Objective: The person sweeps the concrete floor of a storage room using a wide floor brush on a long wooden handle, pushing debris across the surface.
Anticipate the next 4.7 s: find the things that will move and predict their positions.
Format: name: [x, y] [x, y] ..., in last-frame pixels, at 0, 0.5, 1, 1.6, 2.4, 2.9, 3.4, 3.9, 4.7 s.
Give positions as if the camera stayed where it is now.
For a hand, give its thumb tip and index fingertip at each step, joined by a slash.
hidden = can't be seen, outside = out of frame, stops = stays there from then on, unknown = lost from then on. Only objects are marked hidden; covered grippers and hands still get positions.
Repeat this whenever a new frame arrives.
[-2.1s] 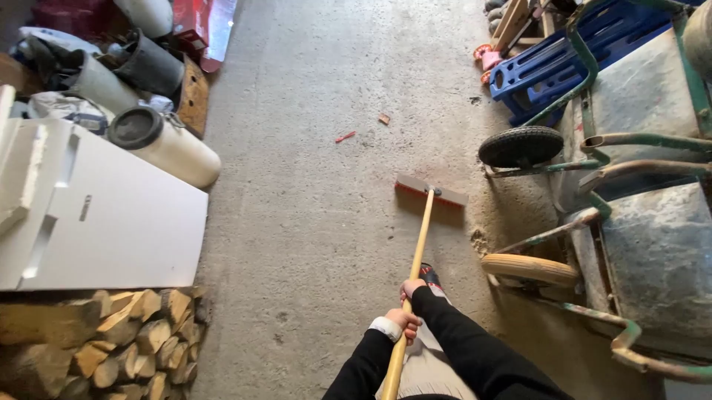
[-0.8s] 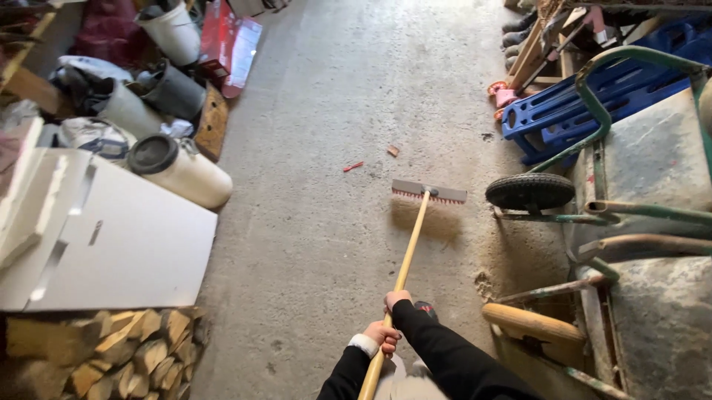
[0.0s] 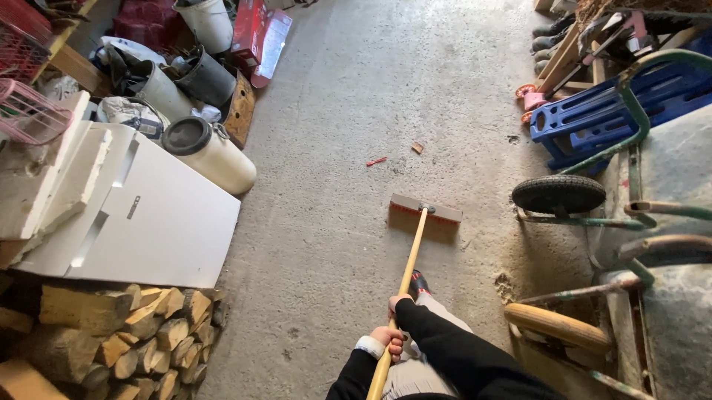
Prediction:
wide floor brush with wooden handle: [413, 258] [419, 198] [427, 186] [402, 196] [332, 239] [346, 194] [353, 160] [304, 178] [263, 193]
small red plastic stick: [376, 161] [376, 161] [376, 161] [376, 161] [376, 161] [358, 133] [370, 135] [378, 136] [378, 136]
small brown square scrap: [417, 148] [417, 148] [416, 130] [413, 125] stops
left hand: [406, 337]/[392, 336] [419, 277]/[410, 273] [431, 253]/[429, 249] [395, 274]/[386, 268] [316, 315]/[304, 312] [330, 266]/[319, 267] [340, 223]/[330, 220] [271, 252]/[264, 246] [224, 266]/[216, 260]
right hand: [392, 313]/[387, 315] [404, 242]/[401, 252] [419, 231]/[417, 234] [385, 240]/[386, 239] [324, 265]/[318, 279] [330, 229]/[326, 247] [340, 199]/[339, 200] [283, 224]/[280, 222] [243, 243]/[238, 243]

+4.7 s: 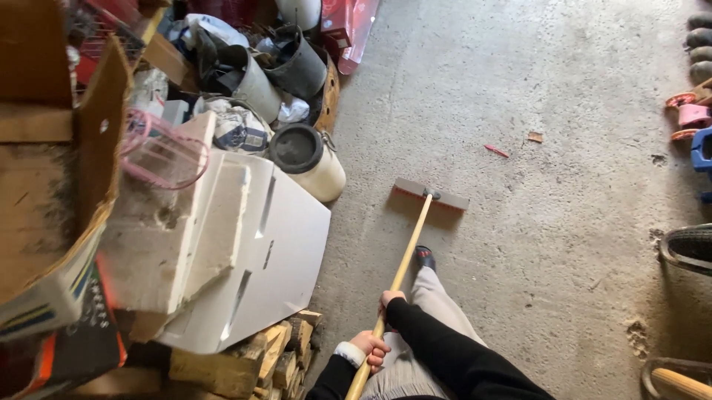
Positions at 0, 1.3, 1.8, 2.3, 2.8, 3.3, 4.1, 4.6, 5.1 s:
wide floor brush with wooden handle: [411, 249] [421, 223] [395, 246] [407, 201] [404, 183] [366, 215] [366, 174] [379, 147] [385, 178]
left hand: [389, 351]/[375, 340] [415, 296]/[406, 288] [379, 335]/[367, 326] [395, 288]/[385, 280] [393, 248]/[385, 242] [351, 303]/[338, 297] [341, 251]/[330, 244] [362, 186]/[352, 180] [352, 248]/[344, 240]
right hand: [382, 302]/[379, 304] [401, 259]/[407, 256] [373, 292]/[367, 296] [388, 253]/[384, 252] [385, 222]/[384, 220] [349, 263]/[343, 266] [340, 213]/[344, 217] [361, 172]/[367, 173] [358, 216]/[364, 215]

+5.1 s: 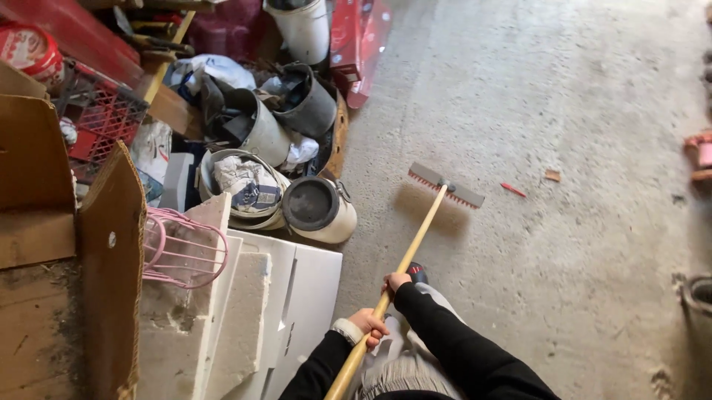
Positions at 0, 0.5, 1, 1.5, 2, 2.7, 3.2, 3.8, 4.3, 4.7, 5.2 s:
wide floor brush with wooden handle: [416, 243] [423, 272] [454, 238] [502, 205] [504, 273] [522, 308] [562, 271] [571, 262] [598, 252] [601, 281] [627, 325]
small red plastic stick: [513, 190] [513, 190] [513, 190] [591, 126] [581, 125] stops
small brown square scrap: [552, 174] [552, 174] [552, 174] [552, 174] [552, 174] [552, 174] [552, 174] [610, 179] [570, 175] [549, 174] [549, 174]
left hand: [389, 332]/[379, 321] [389, 359]/[378, 345] [420, 330]/[413, 327] [469, 298]/[461, 287] [470, 364]/[462, 353] [499, 396]/[490, 384] [552, 371]/[542, 360] [565, 374]/[560, 368] [589, 371]/[582, 363] outside outside
right hand: [385, 279]/[392, 278] [387, 303]/[390, 304] [418, 288]/[414, 293] [464, 250]/[468, 250] [463, 308]/[461, 309] [479, 335]/[485, 336] [528, 322]/[523, 324] [546, 321]/[546, 321] [556, 294]/[567, 299] [553, 335]/[556, 336] [572, 361]/[581, 364]

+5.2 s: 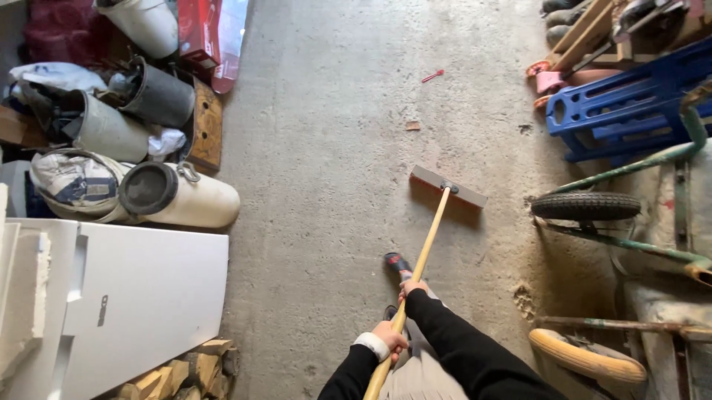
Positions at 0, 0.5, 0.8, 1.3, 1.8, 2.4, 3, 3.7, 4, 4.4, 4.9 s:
wide floor brush with wooden handle: [428, 242] [461, 209] [476, 173] [492, 167] [517, 200] [509, 150] [507, 108] [501, 101] [490, 94] [486, 128] [474, 191]
left hand: [405, 347]/[399, 340] [460, 303]/[449, 300] [488, 261]/[478, 260] [506, 264]/[495, 257] [512, 282]/[501, 276] [510, 230]/[497, 227] [514, 189]/[502, 186] [514, 163]/[508, 162] [512, 168]/[503, 162] [510, 215]/[494, 213] [504, 285]/[490, 281]
right hand: [400, 285]/[406, 286] [444, 260]/[440, 263] [468, 223]/[464, 227] [477, 220]/[477, 221] [489, 240]/[489, 238] [487, 196]/[485, 196] [487, 157]/[489, 157] [478, 144]/[491, 138] [471, 141]/[481, 138] [472, 183]/[474, 180] [467, 246]/[465, 249]

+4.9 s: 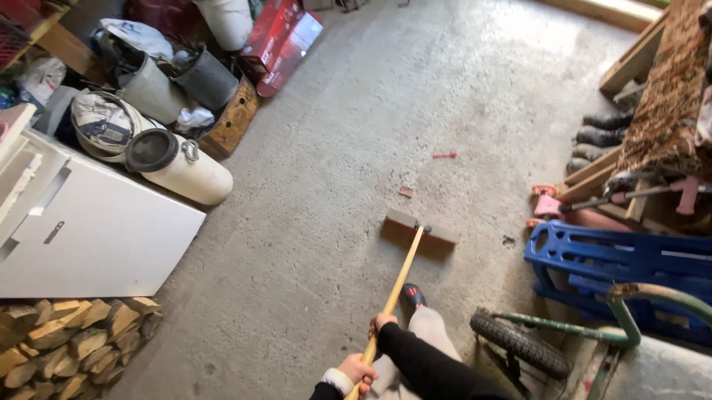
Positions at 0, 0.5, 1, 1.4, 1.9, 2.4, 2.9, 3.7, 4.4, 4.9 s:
wide floor brush with wooden handle: [403, 274] [411, 251] [431, 200] [429, 226] [423, 262] [429, 241] [449, 192] [384, 260] [350, 261] [376, 199]
small brown square scrap: [406, 191] [404, 189] [414, 145] [411, 138] stops
left hand: [378, 375]/[369, 365] [397, 349]/[394, 344] [428, 286]/[420, 278] [415, 327]/[409, 320] [404, 361]/[398, 351] [417, 335]/[410, 331] [442, 279]/[438, 276] [355, 365]/[345, 355] [322, 355]/[311, 349] [358, 272]/[349, 265]
right hand: [376, 322]/[371, 324] [388, 316]/[385, 319] [409, 253]/[414, 253] [403, 282]/[407, 281] [394, 314]/[401, 313] [407, 307]/[405, 307] [428, 249]/[433, 247] [360, 306]/[356, 305] [322, 308]/[323, 313] [356, 238]/[360, 238]

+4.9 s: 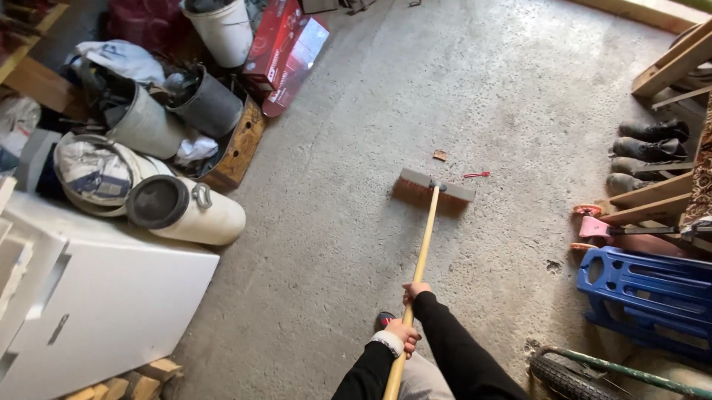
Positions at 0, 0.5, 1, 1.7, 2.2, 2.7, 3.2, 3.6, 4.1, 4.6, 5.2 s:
wide floor brush with wooden handle: [426, 244] [414, 239] [376, 260] [316, 281] [330, 255] [329, 255] [329, 256] [326, 268] [324, 261] [335, 232] [331, 239]
left hand: [420, 337]/[409, 330] [385, 343]/[376, 334] [331, 361]/[320, 352] [275, 360]/[257, 356] [267, 340]/[259, 333] [257, 359]/[257, 347] [261, 359]/[263, 353] [270, 370]/[267, 362] [265, 359]/[263, 346] [278, 317]/[276, 311] [271, 328]/[271, 321]
right hand: [403, 286]/[408, 287] [380, 292]/[384, 293] [336, 311]/[338, 309] [283, 314]/[285, 314] [289, 296]/[283, 299] [277, 309]/[271, 311] [275, 314]/[274, 312] [281, 315]/[283, 316] [288, 298]/[287, 308] [296, 277]/[295, 275] [298, 280]/[299, 280]

